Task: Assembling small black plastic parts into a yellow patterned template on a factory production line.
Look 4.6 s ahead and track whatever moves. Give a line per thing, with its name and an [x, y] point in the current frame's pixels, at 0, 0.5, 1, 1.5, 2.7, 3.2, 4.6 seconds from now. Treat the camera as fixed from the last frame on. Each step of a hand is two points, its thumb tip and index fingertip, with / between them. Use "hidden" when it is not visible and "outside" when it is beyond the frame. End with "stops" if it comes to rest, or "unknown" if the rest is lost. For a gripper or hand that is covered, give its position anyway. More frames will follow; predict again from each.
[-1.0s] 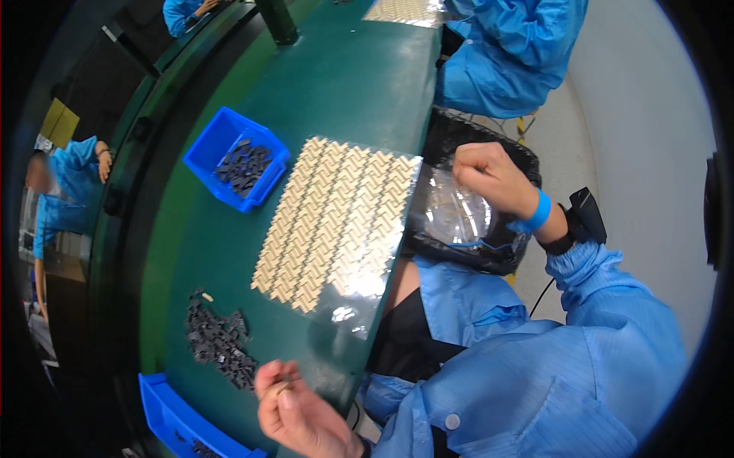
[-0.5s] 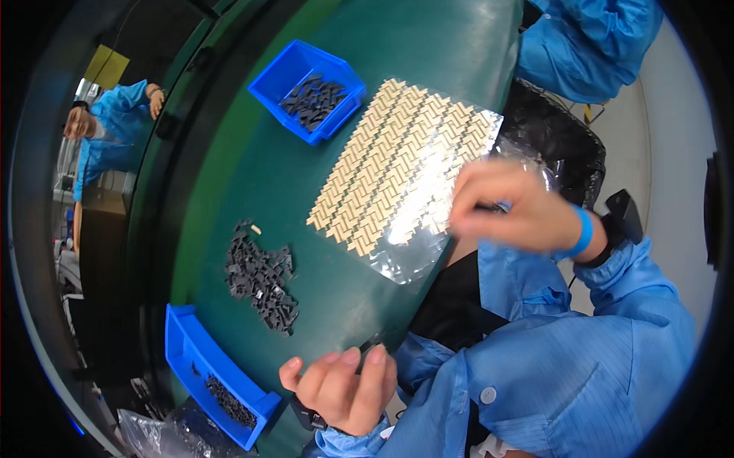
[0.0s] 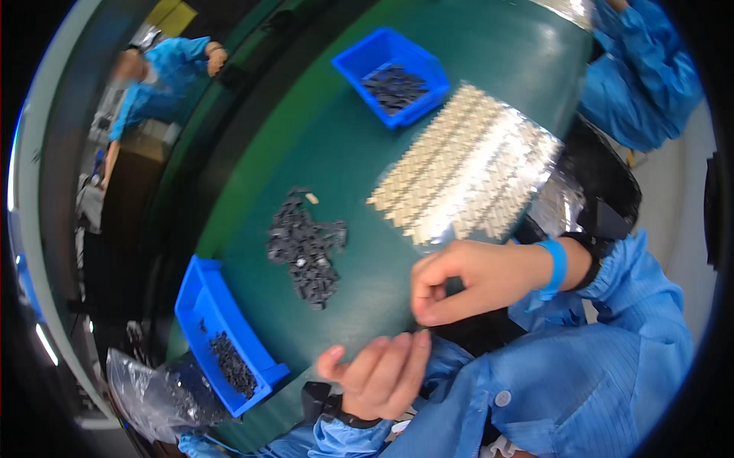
small black plastic part: hidden hidden hidden [317, 298] [431, 319] [451, 309] [435, 292]
small yellow adhesive strip: [435, 257] [458, 233] hidden hidden [433, 323] hidden hidden
left hand: [406, 348]/[421, 343] [348, 289]/[331, 266] [333, 317]/[315, 303] [329, 299]/[323, 288] [423, 328]/[429, 307] [448, 323]/[445, 290] [439, 311]/[424, 287]
right hand: [426, 322]/[426, 318] [452, 224]/[456, 219] [394, 385]/[404, 362] [458, 299]/[453, 273] [460, 320]/[450, 309] [463, 313]/[443, 286] [450, 301]/[450, 294]

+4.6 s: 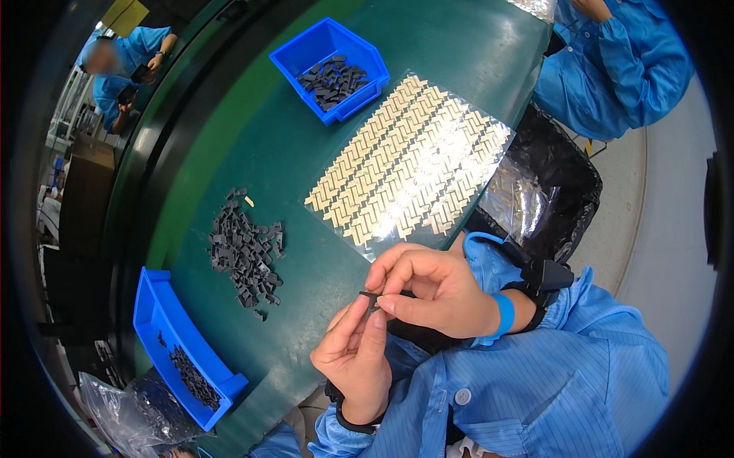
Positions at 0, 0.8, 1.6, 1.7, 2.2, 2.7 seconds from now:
small black plastic part: [370, 299] [374, 298] [374, 296] [376, 298] [374, 325] hidden
left hand: [379, 318]/[358, 293] [375, 319]/[362, 297] [375, 314]/[361, 291] [379, 317]/[363, 290] [379, 329]/[352, 299] [395, 329]/[381, 297]
right hand: [387, 308]/[386, 301] [385, 313]/[393, 305] [386, 307]/[388, 292] [389, 306]/[392, 293] [392, 326]/[387, 323] [384, 327]/[403, 330]

